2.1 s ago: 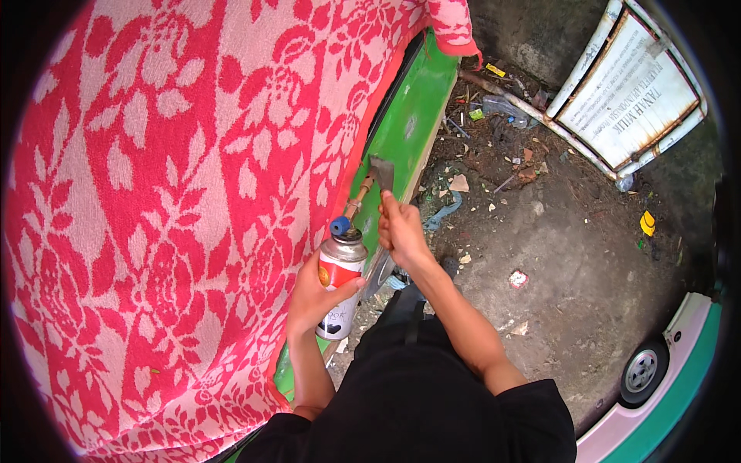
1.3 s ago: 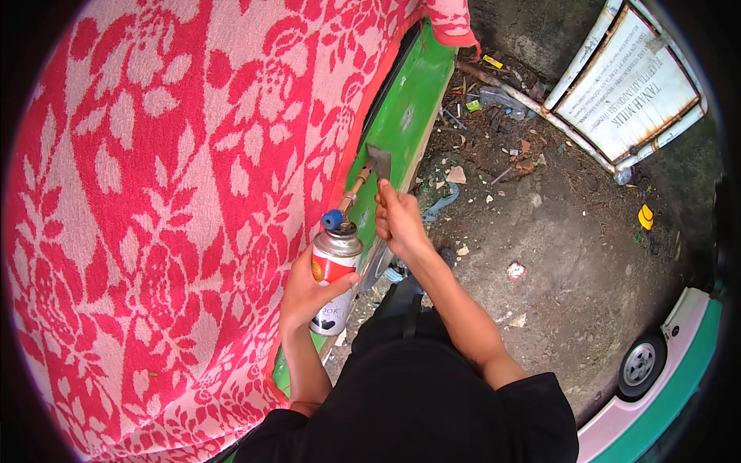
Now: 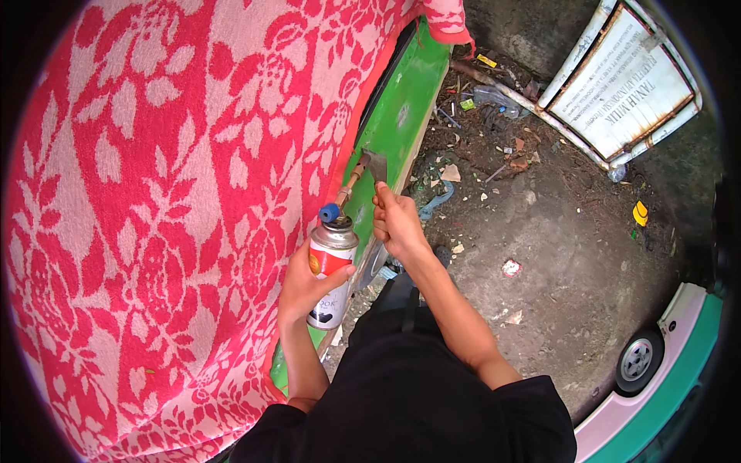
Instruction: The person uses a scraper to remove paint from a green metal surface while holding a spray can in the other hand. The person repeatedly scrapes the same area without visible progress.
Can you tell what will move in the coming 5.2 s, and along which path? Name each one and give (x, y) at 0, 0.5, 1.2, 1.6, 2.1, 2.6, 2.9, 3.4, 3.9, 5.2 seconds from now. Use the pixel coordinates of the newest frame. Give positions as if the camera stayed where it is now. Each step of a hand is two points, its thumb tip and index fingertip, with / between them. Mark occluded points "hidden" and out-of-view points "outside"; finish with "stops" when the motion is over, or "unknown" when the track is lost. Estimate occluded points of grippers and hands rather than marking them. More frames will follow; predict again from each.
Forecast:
red and white gas can with torch nozzle: (331, 258) (332, 259) (331, 251) (330, 253) (337, 248) (336, 242) (338, 245) (337, 261) (347, 248) (340, 247)
metal scraper with wooden handle: (380, 181) (379, 178) (386, 158) (378, 180) (378, 183) (379, 185) (381, 183) (379, 175) (386, 178) (385, 182)
left hand: (354, 271)/(339, 242) (354, 270)/(340, 241) (353, 264)/(337, 236) (354, 263)/(339, 236) (361, 257)/(346, 233) (361, 250)/(345, 229) (363, 254)/(347, 232) (360, 274)/(344, 240) (368, 266)/(354, 227) (359, 267)/(348, 226)
right hand: (381, 181)/(378, 202) (380, 179)/(376, 200) (384, 166)/(380, 188) (380, 178)/(377, 200) (379, 180)/(378, 202) (377, 185)/(377, 207) (380, 184)/(378, 206) (380, 177)/(377, 199) (387, 179)/(384, 201) (385, 183)/(387, 205)

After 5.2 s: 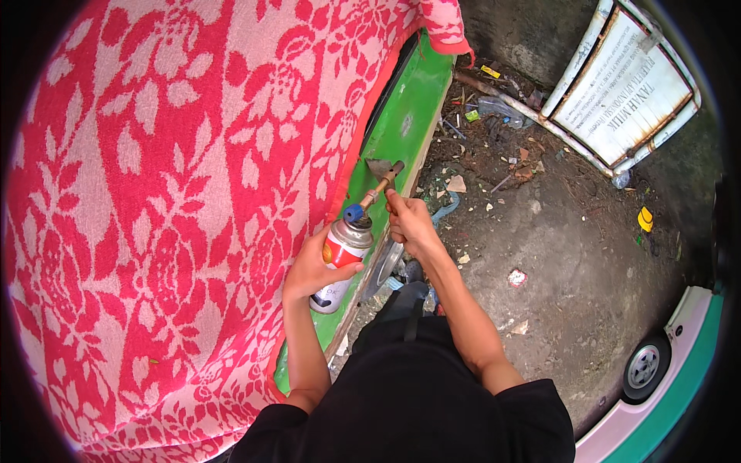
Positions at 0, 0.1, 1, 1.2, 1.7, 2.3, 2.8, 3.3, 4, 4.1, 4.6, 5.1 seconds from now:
red and white gas can with torch nozzle: (345, 250) (343, 248) (338, 247) (339, 248) (337, 249) (339, 249) (334, 252) (340, 246) (343, 242) (343, 244) (340, 254) (330, 258)
metal scraper with wooden handle: (389, 189) (387, 189) (392, 170) (389, 183) (388, 184) (388, 185) (389, 178) (396, 190) (412, 189) (411, 189) (396, 191) (386, 180)
left hand: (363, 269)/(353, 230) (362, 268)/(353, 228) (358, 266)/(348, 229) (357, 265)/(348, 229) (356, 265)/(345, 228) (358, 264)/(348, 228) (355, 266)/(343, 232) (359, 258)/(347, 229) (364, 251)/(348, 230) unknown
right hand: (389, 189)/(391, 211) (388, 192)/(388, 214) (390, 170)/(389, 191) (390, 183)/(390, 205) (389, 183)/(389, 205) (389, 185)/(385, 206) (390, 179)/(389, 201) (397, 191)/(394, 211) (413, 190)/(409, 209) (412, 190)/(408, 210) (398, 191)/(396, 213) (388, 183)/(383, 205)

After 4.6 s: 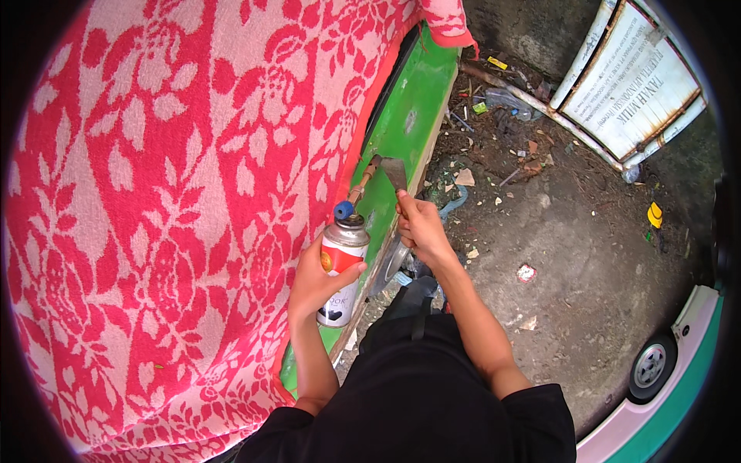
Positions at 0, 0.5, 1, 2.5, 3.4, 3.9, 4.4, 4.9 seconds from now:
metal scraper with wooden handle: (401, 190) (391, 178) (391, 185) (393, 180) (391, 187) stops
right hand: (402, 190)/(401, 212) (392, 181)/(388, 204) stops

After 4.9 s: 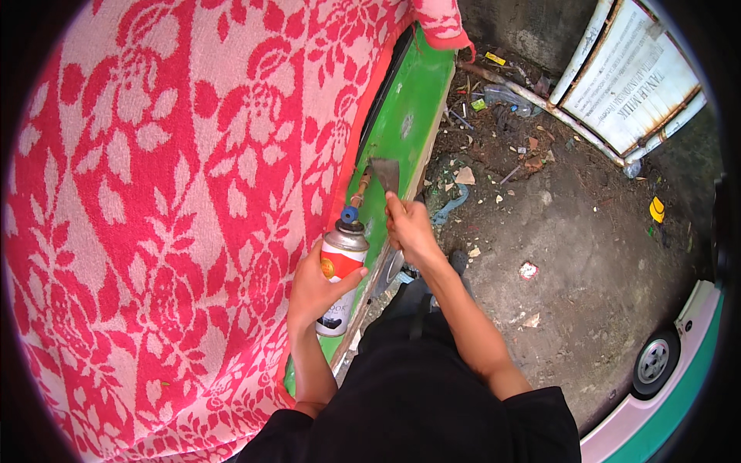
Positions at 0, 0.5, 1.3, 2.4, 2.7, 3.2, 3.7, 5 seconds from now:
red and white gas can with torch nozzle: (343, 262) (337, 264) (336, 274) (337, 281) (332, 272) (334, 268) (339, 264) (344, 261)
metal scraper with wooden handle: (391, 192) (411, 152) (392, 169) (388, 203) (395, 208) (395, 200) (396, 199) (393, 183)
left hand: (364, 272)/(346, 248) (361, 276)/(344, 245) (359, 289)/(343, 253) (357, 293)/(344, 260) (354, 285)/(339, 250) (354, 280)/(339, 247) (359, 276)/(345, 248) (365, 275)/(349, 239)
right hand: (388, 192)/(389, 215) (413, 152)/(408, 173) (390, 174)/(387, 196) (388, 204)/(387, 227) (395, 206)/(393, 228) (397, 204)/(391, 221) (401, 203)/(394, 222) (397, 190)/(395, 212)

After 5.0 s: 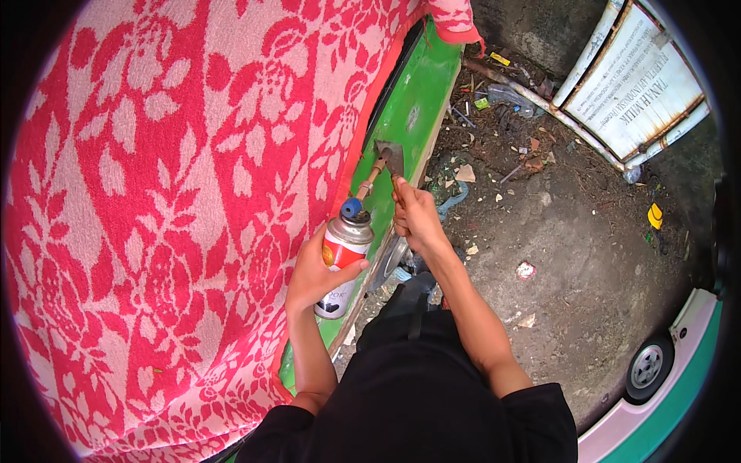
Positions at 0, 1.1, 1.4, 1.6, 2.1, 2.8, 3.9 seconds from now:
metal scraper with wooden handle: (397, 175) (395, 177) (391, 191) (392, 185) (391, 181) (397, 170) (396, 181)

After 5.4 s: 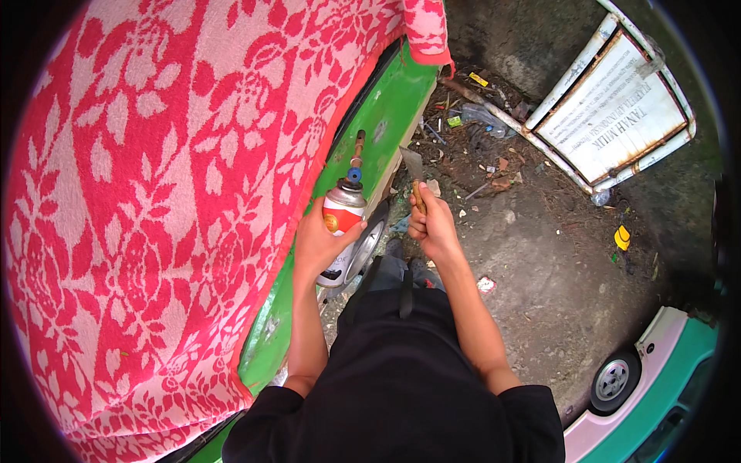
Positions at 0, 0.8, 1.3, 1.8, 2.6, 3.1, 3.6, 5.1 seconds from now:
red and white gas can with torch nozzle: (343, 216) (332, 220) (333, 222) (334, 223) (330, 224) (325, 218) (320, 217) (317, 223)
metal scraper with wooden handle: (417, 182) (395, 180) (390, 173) (385, 160) (375, 158) (374, 157) (371, 161) (376, 156)
left hand: (364, 225)/(340, 205) (352, 231)/(332, 207) (356, 234)/(333, 209) (355, 235)/(336, 204) (349, 240)/(337, 205) (343, 236)/(332, 199) (339, 236)/(327, 198) (338, 235)/(325, 200)
right hand: (424, 183)/(415, 202) (401, 185)/(393, 199) (396, 176)/(388, 193) (391, 164)/(384, 183) (380, 161)/(373, 182) (378, 163)/(369, 183) (377, 162)/(368, 182) (382, 157)/(373, 178)

